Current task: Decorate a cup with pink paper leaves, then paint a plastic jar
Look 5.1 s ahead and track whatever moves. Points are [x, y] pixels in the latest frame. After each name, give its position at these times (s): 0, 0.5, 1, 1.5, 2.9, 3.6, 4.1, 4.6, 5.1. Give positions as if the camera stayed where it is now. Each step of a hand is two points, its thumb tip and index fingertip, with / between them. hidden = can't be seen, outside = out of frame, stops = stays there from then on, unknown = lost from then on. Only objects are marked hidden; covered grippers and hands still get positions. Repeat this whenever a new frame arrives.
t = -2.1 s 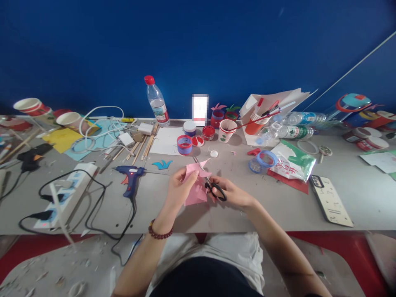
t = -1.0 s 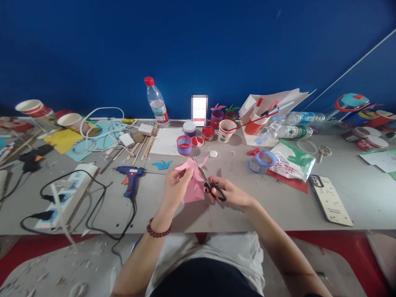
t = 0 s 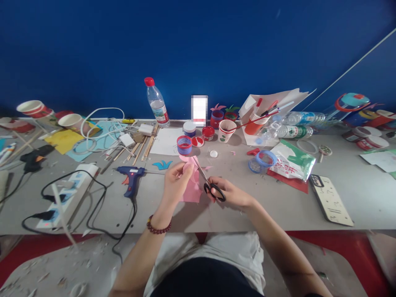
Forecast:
black-handled scissors: [209, 184] [209, 184] [209, 184] [209, 183] [209, 183] [212, 173] [202, 178] [179, 175] [176, 174]
pink paper sheet: [192, 190] [192, 189] [189, 190] [189, 190] [193, 191] [198, 188] [198, 188] [195, 184] [198, 184]
pink paper leaf cutout: [189, 163] [191, 163] [191, 163] [191, 164] [191, 164] [190, 169] [194, 174] [164, 170] [160, 172]
left hand: [194, 165]/[186, 181] [194, 168]/[188, 179] [194, 168]/[188, 182] [194, 168]/[186, 182] [193, 168]/[184, 180] [194, 171]/[193, 185] [201, 176]/[203, 182] [167, 170]/[170, 172] [162, 171]/[166, 175]
right hand: [209, 189]/[210, 192] [210, 188]/[210, 191] [209, 189]/[210, 192] [209, 189]/[210, 192] [208, 188]/[211, 192] [208, 179]/[212, 182] [207, 184]/[208, 183] [217, 179]/[213, 169] [217, 177]/[212, 175]

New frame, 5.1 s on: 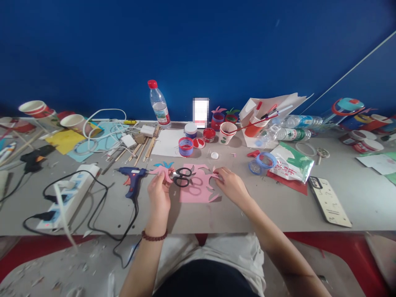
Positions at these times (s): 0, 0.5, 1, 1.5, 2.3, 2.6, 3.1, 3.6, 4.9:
black-handled scissors: [178, 175] [180, 189] [180, 203] [187, 203] [188, 201] [188, 198] [184, 184] [209, 186] [237, 180]
pink paper sheet: [200, 185] [203, 172] [132, 144] [159, 142] hidden hidden [164, 143] stops
pink paper leaf cutout: [162, 172] [164, 181] [169, 189] [178, 190] [180, 189] [181, 187] [175, 177] [188, 185] [196, 189]
left hand: [164, 172]/[168, 175] [166, 179]/[171, 186] [170, 189]/[175, 198] [177, 190]/[184, 198] [180, 188]/[189, 193] [181, 187]/[188, 193] [175, 176]/[180, 182] [190, 182]/[191, 196] [137, 193]/[129, 194]
right hand: [218, 178]/[213, 176] [214, 155]/[207, 157] [158, 122]/[152, 124] [169, 122]/[163, 124] unknown

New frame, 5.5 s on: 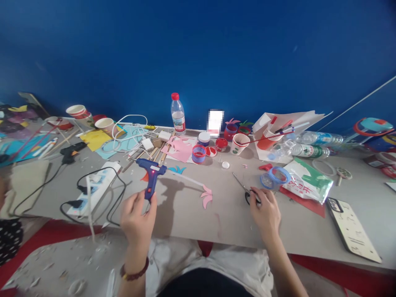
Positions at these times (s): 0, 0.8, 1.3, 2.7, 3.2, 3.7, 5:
black-handled scissors: [247, 191] [256, 191] stops
blue hot glue gun: [152, 172] [225, 176] [241, 173] [243, 165] [240, 166] [243, 167] [232, 171]
red and blue decorated cup: [199, 153] [199, 153] [199, 153] [201, 162] [202, 163] [203, 162] [207, 163]
left hand: [152, 194]/[147, 191] [218, 202]/[219, 194] [202, 182]/[198, 175] [196, 152]/[206, 157] [204, 160]/[205, 156] [199, 158]/[208, 159] [207, 164]/[208, 158]
right hand: [254, 194]/[253, 189] [221, 185]/[209, 183] [236, 182]/[227, 183] [237, 173]/[228, 169] [235, 176]/[227, 172] [243, 173]/[232, 177] [232, 179]/[218, 177]

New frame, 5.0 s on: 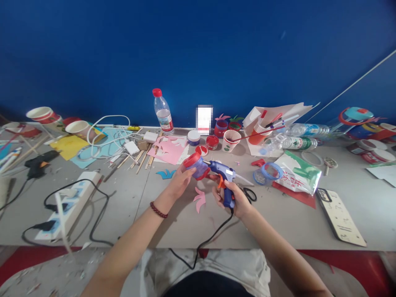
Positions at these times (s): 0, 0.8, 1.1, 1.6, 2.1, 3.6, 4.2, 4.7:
blue hot glue gun: [223, 175] [227, 173] [226, 173] [230, 171] [232, 171] [238, 169] stops
red and blue decorated cup: [197, 166] [199, 166] [200, 166] [196, 164] [205, 173] [217, 173] [212, 172] [202, 171]
left hand: [196, 167]/[198, 159] [198, 169]/[199, 159] [199, 169]/[199, 160] [202, 172]/[193, 156] [204, 181]/[201, 169] [215, 189]/[198, 157] [207, 175]/[209, 171] [199, 166]/[203, 166]
right hand: [224, 181]/[210, 179] [226, 179]/[212, 178] [225, 180]/[212, 178] [225, 178]/[219, 175] [220, 179]/[220, 176] [224, 174]/[227, 173] stops

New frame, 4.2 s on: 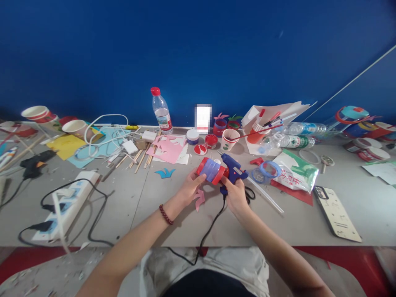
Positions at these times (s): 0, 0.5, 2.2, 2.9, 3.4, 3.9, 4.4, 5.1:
blue hot glue gun: [233, 168] [236, 168] [222, 186] [239, 171] [240, 171] [233, 178] stops
red and blue decorated cup: [211, 171] [201, 169] [203, 172] [201, 171] [201, 171] [198, 168] stops
left hand: [206, 174]/[208, 170] [198, 165]/[202, 165] [210, 175]/[204, 170] [203, 167]/[202, 167] [204, 168]/[202, 168] [200, 167]/[199, 164] [202, 170]/[198, 162] [202, 169]/[197, 161]
right hand: [220, 174]/[224, 173] [224, 173]/[227, 171] [213, 191]/[213, 178] [241, 174]/[231, 178] [236, 175]/[227, 177] [226, 181]/[221, 185] [222, 182]/[219, 189] [223, 183]/[218, 190]

